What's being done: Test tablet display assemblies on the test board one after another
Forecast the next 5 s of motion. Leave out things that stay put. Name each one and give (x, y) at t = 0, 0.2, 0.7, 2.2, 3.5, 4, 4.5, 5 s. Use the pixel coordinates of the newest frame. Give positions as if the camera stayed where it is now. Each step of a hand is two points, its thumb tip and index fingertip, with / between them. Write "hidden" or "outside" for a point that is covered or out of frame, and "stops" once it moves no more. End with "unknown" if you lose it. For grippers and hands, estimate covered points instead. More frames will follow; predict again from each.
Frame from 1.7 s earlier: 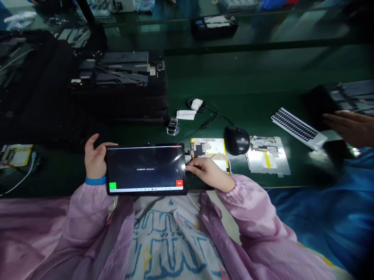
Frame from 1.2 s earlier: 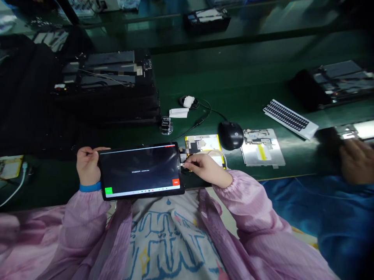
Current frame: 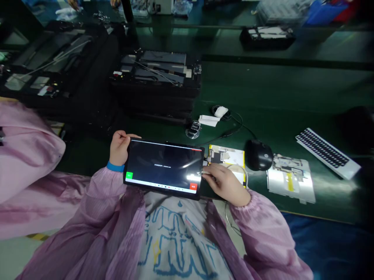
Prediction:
white USB cable: (237, 166) (237, 167) (234, 168) (237, 166) (240, 152) stops
left hand: (131, 136)/(124, 137) (130, 136)/(123, 137) (129, 136)/(122, 137) (132, 133)/(123, 135) (133, 134)/(124, 135) (134, 132)/(124, 134) (138, 133)/(125, 132) (139, 133)/(125, 132)
right hand: (204, 175)/(200, 172) (204, 175)/(200, 171) (206, 177)/(202, 175) (206, 174)/(202, 171) (208, 151)/(209, 152) (210, 166)/(208, 163) (210, 172)/(209, 170) (211, 173)/(210, 176)

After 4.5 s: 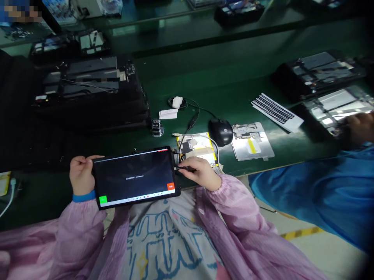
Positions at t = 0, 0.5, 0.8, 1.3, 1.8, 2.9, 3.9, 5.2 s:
left hand: (94, 158)/(83, 162) (95, 158)/(83, 161) (95, 158)/(84, 161) (96, 158)/(85, 161) (94, 160)/(86, 163) (92, 163)/(87, 166) stops
right hand: (179, 170)/(178, 168) (180, 170)/(181, 173) (180, 170)/(182, 175) (179, 171)/(181, 177) (177, 173)/(179, 174) (180, 161)/(181, 162) (147, 214)/(143, 193) (181, 152)/(179, 153)

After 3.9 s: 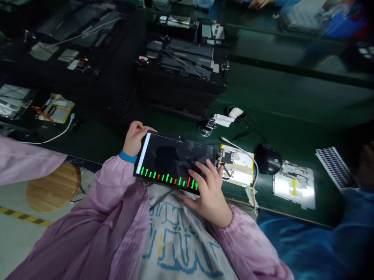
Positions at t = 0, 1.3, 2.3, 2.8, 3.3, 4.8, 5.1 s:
left hand: (149, 129)/(140, 127) (150, 127)/(141, 126) (150, 129)/(142, 126) (151, 129)/(142, 127) (151, 129)/(143, 127) (137, 126)/(132, 125) (140, 127)/(134, 128)
right hand: (181, 192)/(187, 172) (233, 153)/(227, 154) (236, 153)/(225, 157) (235, 153)/(225, 156) (234, 153)/(224, 156) (228, 158)/(236, 147) (230, 160)/(237, 147)

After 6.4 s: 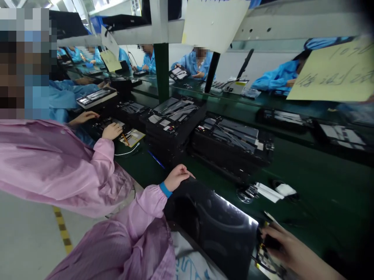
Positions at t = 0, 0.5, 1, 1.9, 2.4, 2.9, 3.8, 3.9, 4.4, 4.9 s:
tablet display assembly: (212, 229) (209, 215) (212, 207) (212, 225) (216, 237) (218, 224) (211, 220) (211, 217) (212, 209) (222, 210)
blue pen: (155, 159) (155, 159) (155, 159) (155, 159) (155, 159) (155, 159) (154, 169) (152, 174) (171, 187) (171, 179)
left hand: (193, 175)/(184, 172) (195, 172)/(186, 168) (200, 169)/(191, 164) (195, 177)/(186, 172) (186, 183)/(176, 180) (176, 209)/(174, 214) (152, 165)/(156, 166) (155, 168)/(156, 170) (180, 189)/(181, 185) (186, 176)/(186, 187)
right hand: (267, 244)/(259, 239) (269, 241)/(266, 239) (280, 243)/(276, 240) (266, 252)/(267, 254) unknown

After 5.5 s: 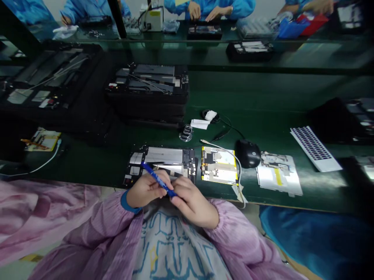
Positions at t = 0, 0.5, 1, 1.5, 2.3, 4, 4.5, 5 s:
tablet display assembly: (161, 165) (161, 165) (161, 165) (161, 165) (161, 165) (256, 97) (190, 74) hidden
blue pen: (159, 180) (157, 181) (143, 178) (153, 180) (156, 172) (126, 146) (122, 145) (121, 152)
left hand: (168, 192)/(168, 190) (168, 188)/(170, 184) (166, 179)/(158, 185) (172, 181)/(173, 180) (174, 172)/(170, 176) (136, 147)/(139, 153) (135, 147)/(138, 155) (137, 152)/(141, 157)
right hand: (173, 197)/(171, 199) (178, 181)/(178, 186) (172, 185)/(173, 192) (188, 136)/(188, 139) (187, 173)/(185, 172) (278, 101)/(302, 93) (199, 63)/(200, 65) (162, 63)/(168, 58)

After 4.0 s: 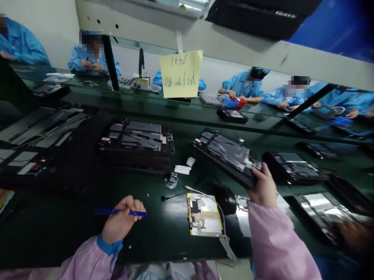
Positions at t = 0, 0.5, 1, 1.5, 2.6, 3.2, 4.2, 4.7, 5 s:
tablet display assembly: (228, 156) (177, 131) hidden hidden hidden hidden hidden hidden hidden
tablet display assembly: (136, 136) (136, 136) (136, 136) (135, 136) (141, 236) (139, 232) (131, 243) (143, 243) (144, 231)
blue pen: (121, 212) (118, 212) (119, 217) (124, 225) (84, 253) (87, 231) (71, 262) outside (78, 251)
black foam tray: (136, 154) (136, 154) (136, 154) (134, 154) (138, 271) (137, 270) (137, 270) hidden hidden
left hand: (129, 209)/(131, 214) (128, 207)/(129, 215) (131, 215)/(132, 217) (136, 223)/(140, 222) (107, 232)/(100, 230) (109, 218)/(100, 220) unknown
right hand: (243, 161)/(255, 155) (184, 126)/(184, 126) (158, 127)/(162, 122) (166, 131)/(168, 124) (164, 249)/(176, 212) (163, 234)/(162, 228) (189, 234)/(174, 236) (191, 232)/(181, 218) (186, 226)/(183, 216)

